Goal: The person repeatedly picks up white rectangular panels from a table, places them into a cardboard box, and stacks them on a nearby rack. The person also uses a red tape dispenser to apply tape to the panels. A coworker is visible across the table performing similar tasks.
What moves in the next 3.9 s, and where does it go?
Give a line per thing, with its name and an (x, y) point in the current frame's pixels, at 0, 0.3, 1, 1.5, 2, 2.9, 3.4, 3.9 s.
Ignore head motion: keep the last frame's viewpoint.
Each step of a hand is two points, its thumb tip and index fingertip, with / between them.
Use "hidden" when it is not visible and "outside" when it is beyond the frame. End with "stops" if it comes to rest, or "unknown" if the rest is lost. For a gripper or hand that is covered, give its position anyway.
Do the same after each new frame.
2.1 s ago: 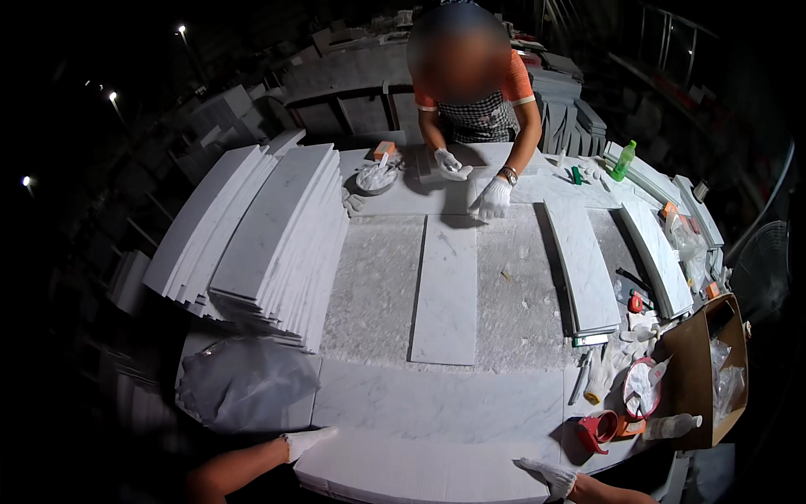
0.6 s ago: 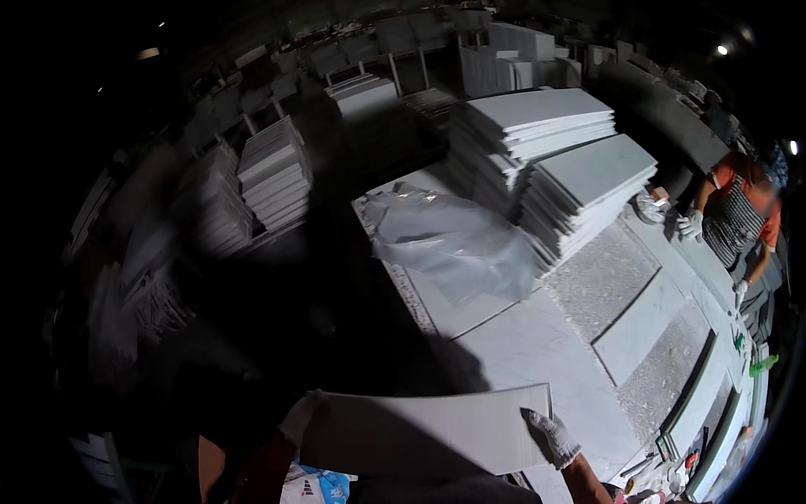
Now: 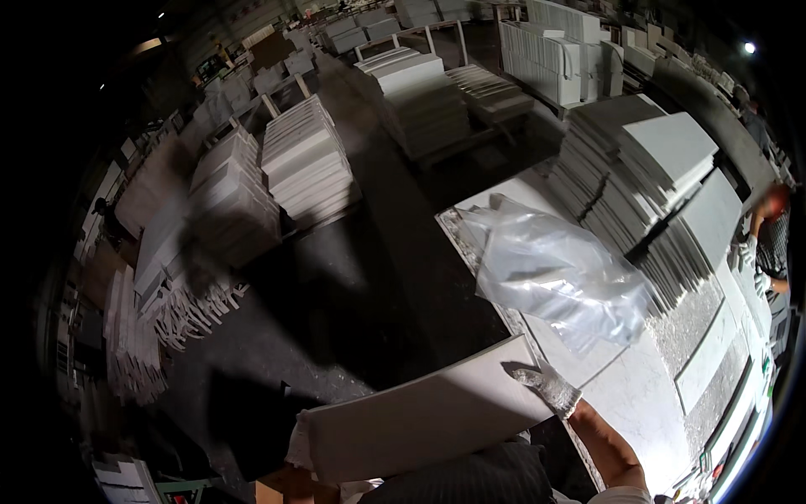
white rectangular panel bundle: (426, 420) (401, 351) (352, 198) (364, 147) (433, 90) (503, 72) (509, 61) (508, 66)
left hand: (303, 415)/(320, 416) (288, 354)/(305, 356) unknown
right hand: (557, 394)/(515, 355) (487, 306)/(479, 297) (409, 168)/(403, 174) (418, 138)/(419, 149) (467, 89)/(467, 102) (545, 79)/(543, 83) (548, 60)/(546, 66) (537, 61)/(538, 68)

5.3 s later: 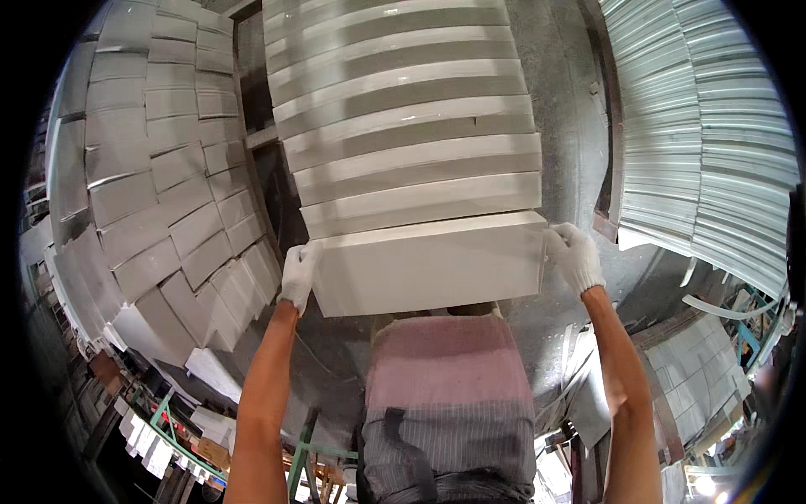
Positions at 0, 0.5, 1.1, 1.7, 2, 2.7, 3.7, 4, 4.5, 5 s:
white rectangular panel bundle: (428, 265) (426, 262) (421, 256) (419, 251) (412, 249) (395, 318) hidden hidden hidden hidden
left hand: (317, 246)/(321, 250) (298, 246)/(323, 248) (308, 256)/(326, 256) (319, 236)/(332, 232) (330, 262)/(339, 257) (487, 467)/(484, 459) (326, 464)/(330, 457) (232, 484)/(237, 479) outside outside
right hand: (550, 238)/(553, 231) (540, 268)/(533, 268) (551, 267)/(540, 270) (559, 254)/(544, 254) (559, 249)/(544, 254) (470, 300)/(476, 265) (243, 441)/(247, 430) (201, 439)/(202, 431) (173, 436)/(174, 429) (163, 421)/(165, 416)

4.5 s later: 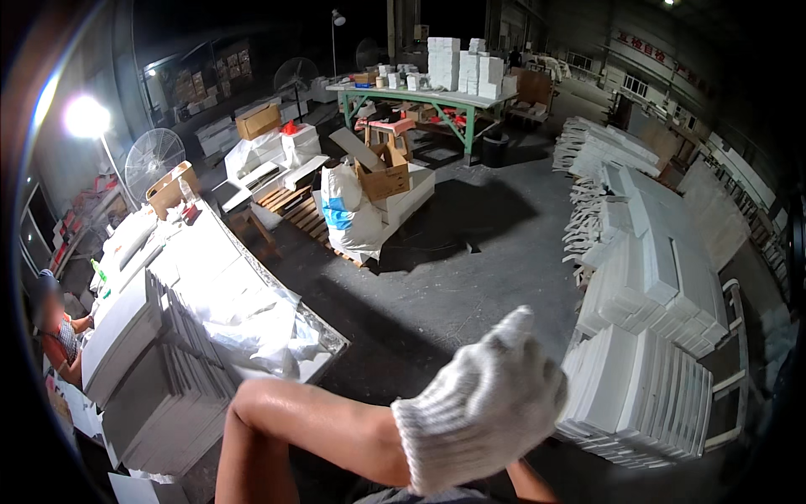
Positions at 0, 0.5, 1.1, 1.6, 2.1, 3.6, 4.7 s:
left hand: (540, 403)/(540, 377) (493, 179)/(483, 168) (389, 256)/(383, 267) (317, 245)/(317, 251) (286, 218)/(286, 223) (200, 219)/(203, 222) (192, 226)/(193, 229)
right hand: (473, 420)/(474, 416) (490, 340)/(489, 342) (456, 261)/(464, 257) (333, 242)/(334, 247) (305, 226)/(308, 229) (155, 182)/(157, 180) (154, 211)/(159, 199)

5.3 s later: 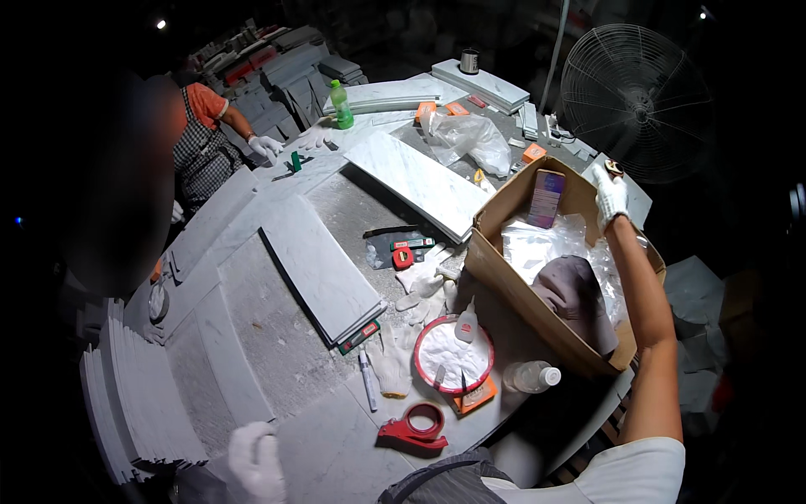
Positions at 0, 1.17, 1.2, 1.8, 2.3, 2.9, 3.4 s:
left hand: (282, 443)/(281, 431) outside outside (389, 491)/(386, 493) (300, 503)/(298, 500) (211, 493)/(203, 493) (189, 494)/(189, 495)
right hand: (588, 167)/(604, 174) (405, 484)/(398, 472) (404, 484)/(397, 472) (396, 467)/(391, 462) (317, 495)/(320, 495) outside outside

